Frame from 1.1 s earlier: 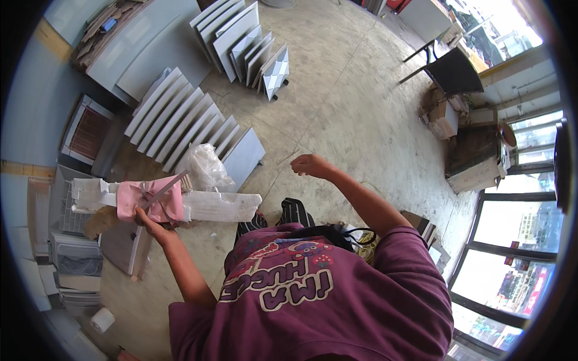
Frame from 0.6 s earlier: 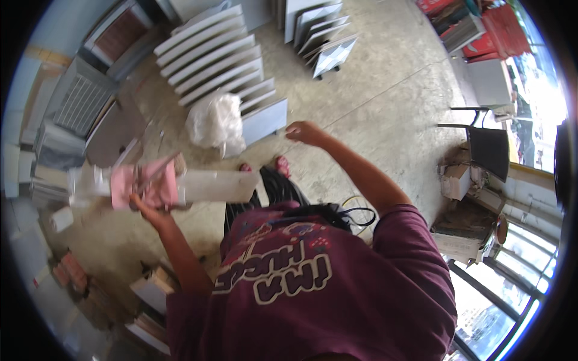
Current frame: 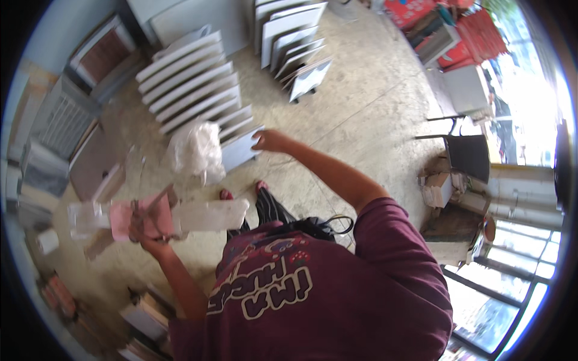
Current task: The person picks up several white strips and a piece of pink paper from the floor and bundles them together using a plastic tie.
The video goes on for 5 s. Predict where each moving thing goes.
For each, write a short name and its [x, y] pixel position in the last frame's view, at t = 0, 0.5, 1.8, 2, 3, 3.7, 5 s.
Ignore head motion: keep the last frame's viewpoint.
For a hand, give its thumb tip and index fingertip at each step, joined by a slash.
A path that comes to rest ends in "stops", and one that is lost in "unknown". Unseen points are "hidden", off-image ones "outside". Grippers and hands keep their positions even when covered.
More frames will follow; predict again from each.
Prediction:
bundle of white strips, pink paper and cardboard: [144, 218] [148, 231] [218, 142] [266, 137] [402, 146] [433, 134] [449, 90]
crumpled white plastic bag: [196, 150] [196, 150] [269, 103] [304, 107] [429, 141] [452, 131] [460, 88]
left hand: [131, 229]/[135, 212] [134, 239]/[139, 227] [195, 140]/[204, 136] [248, 127]/[252, 125] [410, 145]/[401, 142] [407, 109]/[403, 102] [381, 49]/[379, 50]
right hand: [252, 150]/[254, 138] [215, 147]/[221, 118] [285, 123]/[288, 122] [302, 141]/[304, 141] [402, 157]/[405, 152] [434, 143]/[438, 145] [450, 94]/[452, 96]

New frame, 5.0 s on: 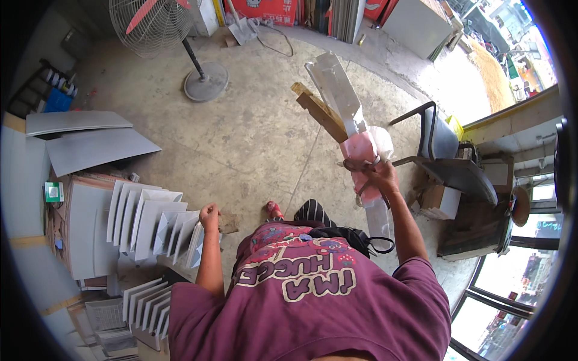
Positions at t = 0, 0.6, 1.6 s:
bundle of white strips, pink paper and cardboard: [362, 158] [352, 70] [315, 9]
crumpled white plastic bag: [382, 142] [364, 56] outside
small brown cardboard scrap: [226, 225] [243, 146] [233, 61]
left hand: [215, 203]/[216, 204] [222, 128]/[222, 130] [218, 57]/[218, 58]
right hand: [365, 171]/[374, 160] [357, 75]/[364, 69] [316, 10]/[324, 7]

